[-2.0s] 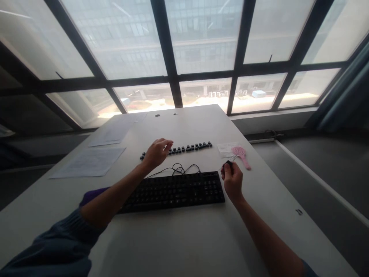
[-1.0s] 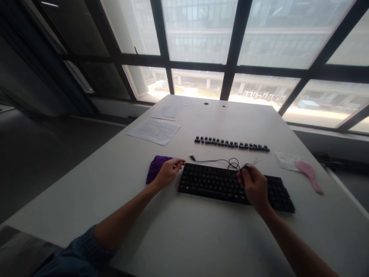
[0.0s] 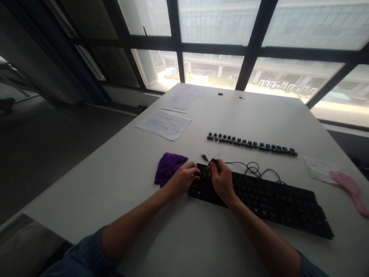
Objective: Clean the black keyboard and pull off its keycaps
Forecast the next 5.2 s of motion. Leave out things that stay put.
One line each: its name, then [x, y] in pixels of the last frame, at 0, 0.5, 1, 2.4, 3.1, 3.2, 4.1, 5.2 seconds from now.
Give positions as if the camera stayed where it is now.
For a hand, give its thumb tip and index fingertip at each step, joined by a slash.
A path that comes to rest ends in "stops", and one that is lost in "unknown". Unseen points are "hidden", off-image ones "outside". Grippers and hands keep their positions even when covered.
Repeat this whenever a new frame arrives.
wire keycap puller with black handle: [214, 161] [214, 161] [217, 160] [212, 162] [206, 167] [206, 167] [206, 168] [217, 161]
black keycap: hidden hidden [200, 142] [208, 141] stops
left hand: [199, 176]/[202, 176] [199, 174]/[201, 173] [201, 144]/[200, 142] [200, 159]/[203, 157] [199, 173]/[204, 171] [203, 177]/[206, 174] [204, 177]/[207, 177] [206, 177]/[210, 175]
right hand: [211, 162]/[211, 169] [211, 163]/[211, 170] [213, 161]/[212, 168] [209, 165]/[208, 171] [204, 171]/[203, 175] [205, 171]/[204, 175] [205, 172]/[201, 175] [214, 164]/[213, 171]

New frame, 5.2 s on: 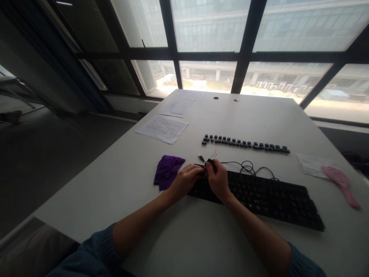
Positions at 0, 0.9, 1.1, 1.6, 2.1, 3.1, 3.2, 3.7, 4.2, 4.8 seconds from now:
wire keycap puller with black handle: [210, 161] [212, 159] [212, 159] [212, 159] [221, 156] [209, 163] [208, 163] [206, 167] [204, 169] [208, 168]
left hand: [201, 176]/[205, 173] [209, 145]/[210, 142] [208, 145]/[210, 142] [208, 144]/[209, 140] [204, 152]/[208, 150] [197, 170]/[203, 171] [197, 170]/[203, 172] [198, 172]/[205, 172] [205, 177]/[208, 179] [205, 176]/[207, 174]
right hand: [208, 163]/[208, 170] [209, 161]/[209, 167] [209, 161]/[209, 167] [209, 162]/[208, 167] [216, 157]/[215, 162] [207, 166]/[208, 172] [207, 167]/[208, 173] [205, 171]/[204, 176] [205, 172]/[202, 177] [206, 170]/[206, 174]

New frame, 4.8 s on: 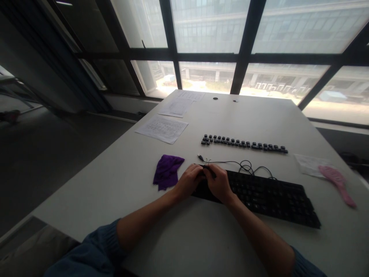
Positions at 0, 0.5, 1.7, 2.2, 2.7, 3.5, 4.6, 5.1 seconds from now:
wire keycap puller with black handle: [207, 167] [213, 162] [214, 160] [216, 159] [219, 161] [211, 165] stops
left hand: [204, 175]/[206, 173] [205, 176]/[208, 174] [211, 144]/[213, 142] [210, 142]/[212, 139] [205, 163]/[209, 162] [208, 180]/[209, 174] [206, 177]/[209, 176] [208, 177]/[210, 176]
right hand: [205, 169]/[204, 174] [210, 164]/[210, 170] [211, 163]/[211, 168] [214, 161]/[212, 167] [216, 163]/[215, 168] [210, 169]/[211, 175] stops

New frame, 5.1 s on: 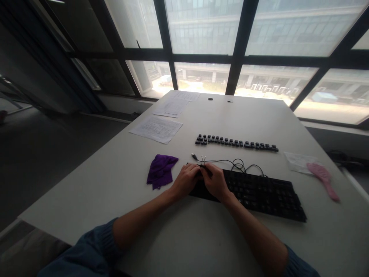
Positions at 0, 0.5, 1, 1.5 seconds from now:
wire keycap puller with black handle: [203, 165] [211, 160] stops
black keycap: hidden hidden [201, 146] [209, 143]
left hand: [201, 176]/[203, 175] [203, 175]/[205, 173] [202, 149]/[202, 144] [209, 144]/[210, 142]
right hand: [203, 168]/[203, 174] [209, 163]/[209, 170] [211, 160]/[210, 166] [211, 160]/[210, 167]

